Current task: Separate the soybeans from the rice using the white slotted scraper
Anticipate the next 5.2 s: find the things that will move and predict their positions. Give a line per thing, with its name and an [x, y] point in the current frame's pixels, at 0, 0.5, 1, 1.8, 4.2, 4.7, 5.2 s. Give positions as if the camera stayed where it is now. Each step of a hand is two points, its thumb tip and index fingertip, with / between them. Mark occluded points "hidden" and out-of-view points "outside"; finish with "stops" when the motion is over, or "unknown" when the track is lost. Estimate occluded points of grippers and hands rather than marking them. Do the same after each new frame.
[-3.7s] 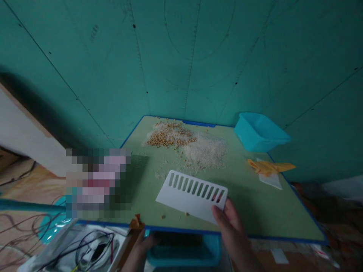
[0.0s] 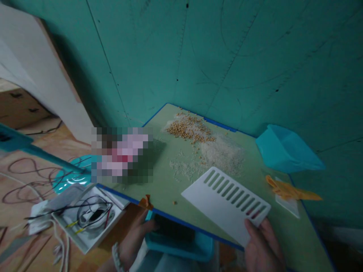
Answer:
white slotted scraper: [227, 204] [204, 203] [208, 208] [201, 208] [231, 169] [230, 170] [230, 202]
blue plastic tub with dark contents: [179, 237] [170, 239] [175, 236] [195, 245] [195, 241] [196, 243] [198, 245]
single soybean: [175, 202] [169, 215] hidden hidden hidden hidden hidden
single soybean: hidden hidden hidden hidden [211, 189] [211, 189] [213, 217]
left hand: [156, 222]/[161, 205] [146, 226]/[153, 209] [152, 221]/[157, 208] [174, 226]/[175, 213] [171, 218]/[170, 214] unknown
right hand: [245, 215]/[243, 207] [226, 211]/[224, 204] [227, 213]/[224, 208] [227, 214]/[223, 204] [251, 168]/[250, 168] [249, 169]/[247, 171] [255, 211]/[252, 212]

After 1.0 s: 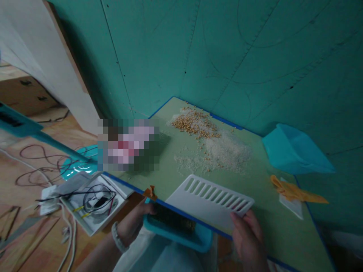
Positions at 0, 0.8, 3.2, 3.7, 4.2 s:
white slotted scraper: [211, 202] [204, 202] [237, 166] [236, 168] [233, 199]
blue plastic tub with dark contents: [178, 227] [197, 237] [196, 233] [197, 235] [199, 237]
single soybean: hidden hidden [215, 184] [215, 184] [216, 212]
left hand: [156, 210]/[161, 199] [176, 217]/[178, 205] [173, 209]/[173, 206] unknown
right hand: [231, 209]/[227, 204] [231, 210]/[226, 200] [258, 166]/[256, 167] [255, 167]/[253, 169] [259, 210]/[256, 210]

